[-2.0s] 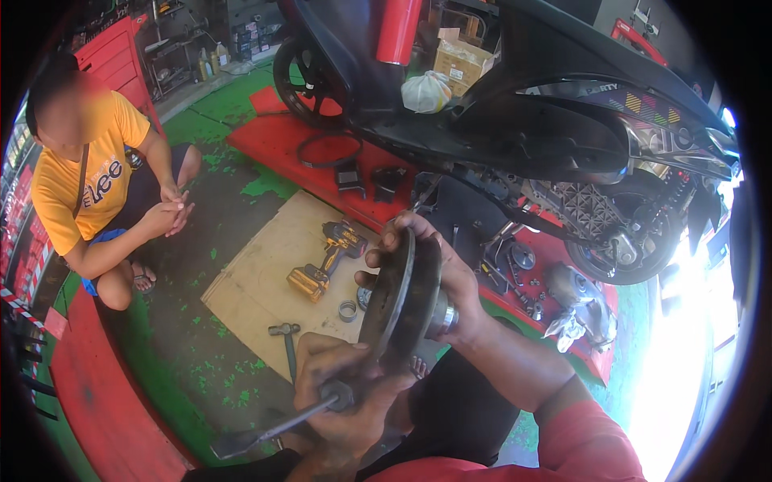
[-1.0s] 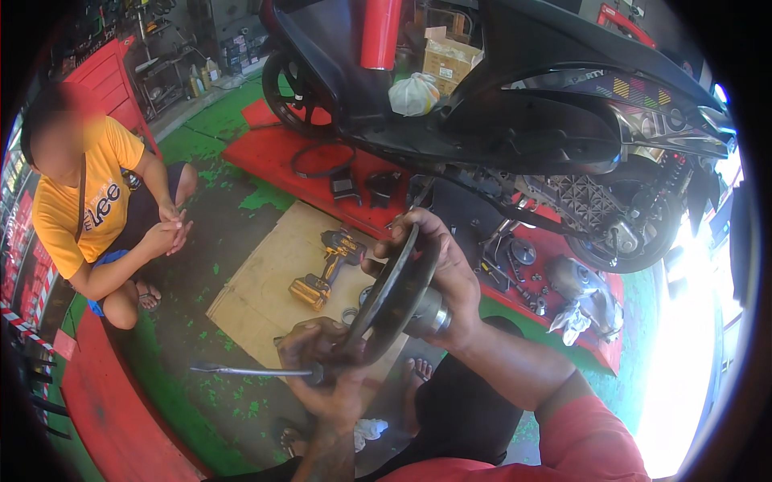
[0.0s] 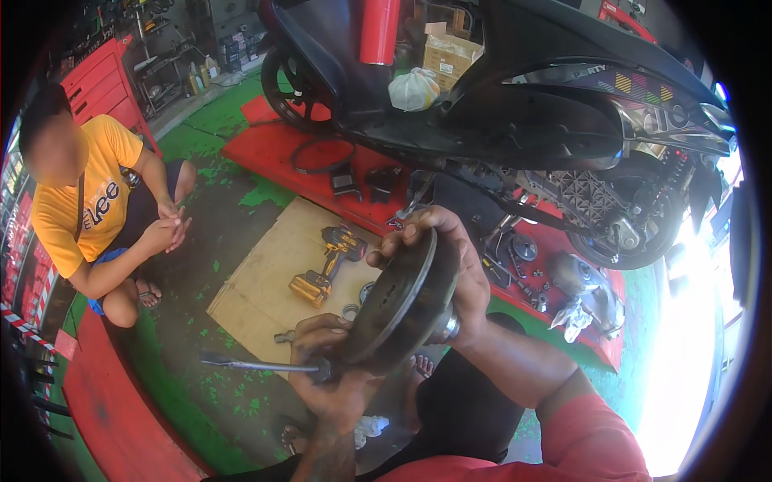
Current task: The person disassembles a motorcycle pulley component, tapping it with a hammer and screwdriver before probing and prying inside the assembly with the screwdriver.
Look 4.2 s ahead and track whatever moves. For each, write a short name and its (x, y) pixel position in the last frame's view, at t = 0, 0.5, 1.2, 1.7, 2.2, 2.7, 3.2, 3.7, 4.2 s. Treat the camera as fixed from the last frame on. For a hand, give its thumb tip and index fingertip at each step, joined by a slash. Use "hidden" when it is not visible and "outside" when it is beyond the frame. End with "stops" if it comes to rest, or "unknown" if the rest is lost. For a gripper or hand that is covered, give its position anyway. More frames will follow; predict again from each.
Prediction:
round metal pulley assembly: (403, 301) (407, 302) (402, 296) (348, 295) (356, 288) (355, 292) (347, 306) (355, 308) (354, 308)
large flathead screwdriver with dark handle: (283, 368) (287, 380) (292, 377) (265, 361) (286, 321) (259, 308) (253, 327) (293, 359) (295, 367)
left hand: (369, 359)/(336, 335) (373, 368)/(344, 345) (378, 369)/(344, 346) (324, 346)/(304, 322) (308, 323)/(334, 315) (312, 328)/(307, 322) (315, 335)/(292, 325) (345, 348)/(315, 343) (344, 351)/(317, 352)
right hand: (463, 246)/(412, 212) (447, 242)/(412, 217) (437, 231)/(387, 217) (398, 234)/(373, 242) (409, 293)/(361, 231) (422, 299)/(354, 237) (396, 317)/(336, 253) (411, 279)/(339, 266) (411, 277)/(337, 260)

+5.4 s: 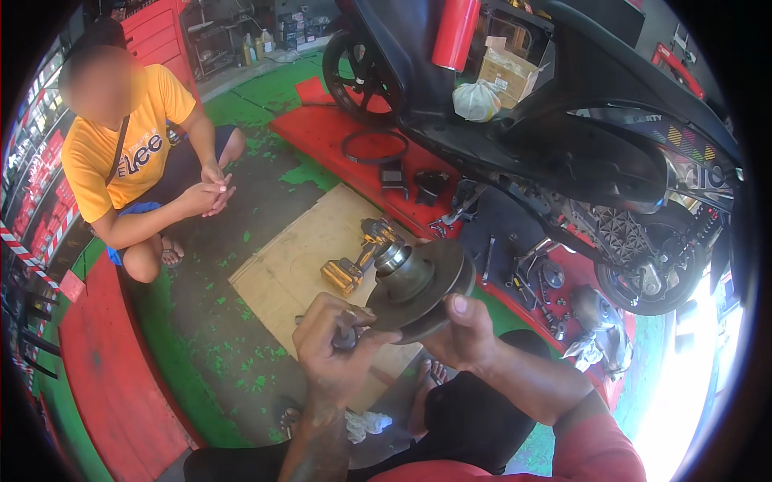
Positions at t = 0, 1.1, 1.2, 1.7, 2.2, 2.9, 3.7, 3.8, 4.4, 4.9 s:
round metal pulley assembly: (419, 288) (466, 252) (463, 258) (460, 262) (461, 263) (458, 260) (472, 251) (477, 249) (484, 252) (492, 255)
large flathead screwdriver with dark handle: (346, 335) (384, 299) (380, 298) (382, 300) (378, 302) (379, 304) (374, 289) (379, 293) (380, 303) (384, 303)
left hand: (393, 330)/(369, 322) (374, 322)/(379, 293) (374, 317)/(380, 288) (377, 320)/(382, 290) (372, 320)/(379, 294) (367, 315)/(373, 290) (360, 311)/(363, 283) (365, 318)/(369, 290) (365, 328)/(372, 301) (368, 329)/(374, 302)
right hand: (449, 307)/(407, 246) (465, 288)/(490, 209) (460, 292)/(486, 209) (466, 297)/(482, 210) (471, 293)/(480, 210) (466, 288)/(475, 210) (433, 296)/(519, 210) (430, 293)/(529, 209) unknown

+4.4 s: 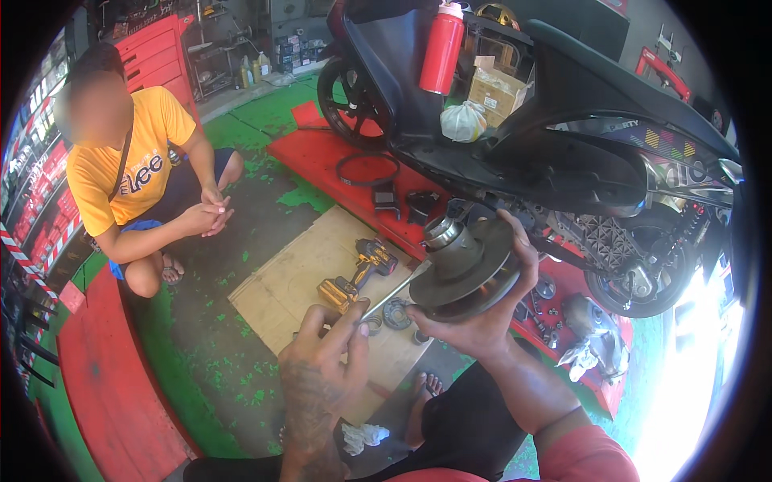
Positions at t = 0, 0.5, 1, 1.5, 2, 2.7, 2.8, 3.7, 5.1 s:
round metal pulley assembly: (462, 262) (468, 264) (462, 270) (442, 275) (435, 301) (425, 318) (430, 321) (439, 281) (506, 253)
large flathead screwdriver with dark handle: (370, 312) (374, 312) (371, 313) (358, 307) (377, 330) (337, 323) (342, 329) (378, 318) (448, 318)
left hand: (357, 335)/(363, 310) (359, 336)/(365, 311) (359, 335)/(364, 311) (354, 330)/(358, 305) (391, 339)/(375, 292) (379, 333)/(369, 315) (381, 339)/(373, 321) (386, 333)/(386, 318) (426, 362)/(436, 323)

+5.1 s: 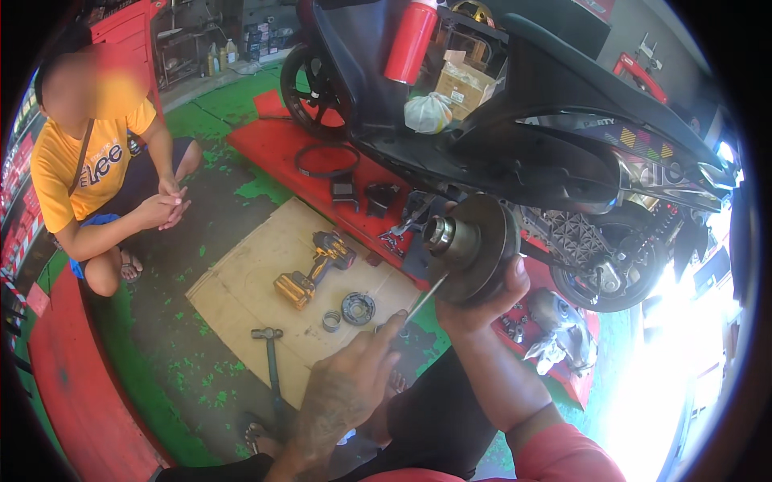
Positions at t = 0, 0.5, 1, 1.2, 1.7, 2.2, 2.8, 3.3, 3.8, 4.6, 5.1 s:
round metal pulley assembly: (470, 248) (453, 250) (445, 245) (457, 244) (447, 247) (434, 249) (444, 233) (444, 244) (415, 261) (452, 252) (461, 248)
large flathead screwdriver with dark handle: (408, 317) (402, 328) (403, 322) (400, 324) (393, 322) (397, 327) (394, 323) (398, 325) (401, 344) (401, 334) (398, 328)
left hand: (386, 363)/(395, 322) (391, 365)/(400, 323) (394, 360)/(398, 326) (383, 355)/(385, 325) (386, 354)/(379, 331) (392, 360)/(393, 346) (384, 357)/(369, 331) (401, 349)/(386, 352) (409, 366)/(405, 376) (395, 358)/(386, 341) (386, 357)/(378, 342)
right hand: (520, 264)/(480, 198) (501, 254)/(446, 201) (490, 241)/(442, 198) (505, 238)/(453, 200) (485, 248)/(449, 202) (459, 261)/(438, 192) (489, 229)/(440, 196) (476, 262)/(446, 201) (437, 294)/(415, 201) (518, 244)/(429, 191) (522, 225)/(426, 191)

